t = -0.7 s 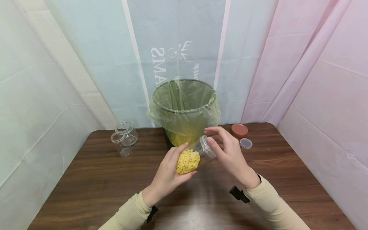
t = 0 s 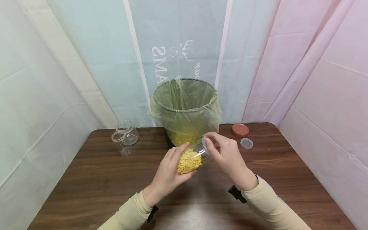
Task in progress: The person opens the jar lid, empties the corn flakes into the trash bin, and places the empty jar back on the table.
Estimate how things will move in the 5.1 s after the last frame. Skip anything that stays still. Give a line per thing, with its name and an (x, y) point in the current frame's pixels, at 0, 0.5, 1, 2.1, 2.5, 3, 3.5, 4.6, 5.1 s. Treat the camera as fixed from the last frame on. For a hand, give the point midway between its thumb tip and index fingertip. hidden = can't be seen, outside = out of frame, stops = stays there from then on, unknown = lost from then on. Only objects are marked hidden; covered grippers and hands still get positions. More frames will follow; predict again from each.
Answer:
right hand: (208, 140) (210, 140) (211, 141) (212, 145) (214, 142) (209, 141) (208, 143) (211, 149) (210, 137)

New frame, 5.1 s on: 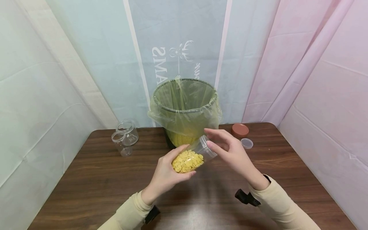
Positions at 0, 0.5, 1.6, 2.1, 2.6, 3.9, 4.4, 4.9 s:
clear plastic jar: (193, 156) (191, 154) (193, 157) (192, 156) (192, 158) (195, 161) (194, 158) (185, 153)
clear plastic screw lid: (209, 146) (207, 145) (209, 146) (208, 145) (210, 148) (220, 144) (225, 143) (230, 143)
left hand: (195, 161) (194, 159) (195, 161) (194, 160) (196, 163) (198, 169) (196, 167) (189, 161)
right hand: (210, 137) (207, 140) (211, 137) (208, 142) (209, 147) (222, 143) (228, 142) (233, 143)

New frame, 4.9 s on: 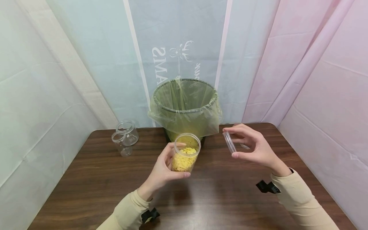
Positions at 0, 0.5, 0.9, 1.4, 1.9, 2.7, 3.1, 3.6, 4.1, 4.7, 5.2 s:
clear plastic jar: (185, 153) (180, 151) (176, 150) (173, 150) (169, 151) (163, 150) (157, 150) (152, 151) stops
clear plastic screw lid: (230, 143) (234, 146) (237, 148) (241, 151) (245, 153) (252, 158) (254, 157) (254, 156) stops
left hand: (189, 161) (185, 158) (182, 158) (179, 157) (175, 157) (168, 157) (164, 157) (158, 158) stops
right hand: (233, 144) (238, 147) (240, 149) (243, 152) (247, 154) (253, 159) stops

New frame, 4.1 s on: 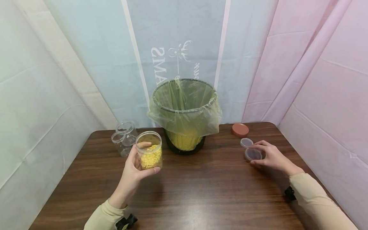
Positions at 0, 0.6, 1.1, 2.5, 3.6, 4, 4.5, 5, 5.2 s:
clear plastic jar: (149, 151) (149, 151) (149, 151) (149, 150) (153, 137) (154, 136) (153, 129) (152, 123) (152, 121)
left hand: (155, 158) (156, 158) (155, 158) (155, 156) (160, 143) (160, 140) (159, 133) (158, 127) (157, 125)
right hand: (255, 156) (253, 157) (253, 156) (251, 155) (244, 131) (233, 113) (224, 97) (217, 94) (216, 94)

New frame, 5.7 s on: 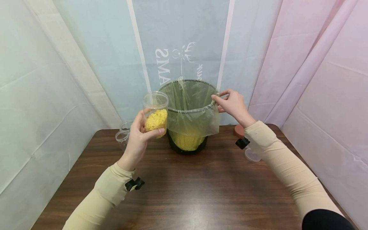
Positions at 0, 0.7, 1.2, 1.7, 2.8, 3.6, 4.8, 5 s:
clear plastic jar: (156, 114) (157, 106) (156, 96) (160, 95) (166, 93) stops
left hand: (160, 119) (156, 110) (154, 97) (157, 95) (157, 92) stops

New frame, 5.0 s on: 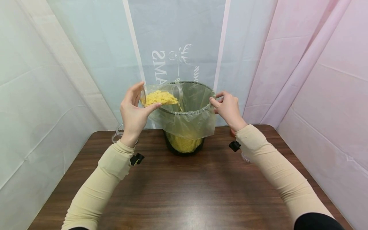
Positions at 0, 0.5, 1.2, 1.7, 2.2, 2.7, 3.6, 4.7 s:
left hand: (154, 93) (153, 93) (154, 93) (153, 92) (154, 90) (154, 90) (154, 87) (161, 87)

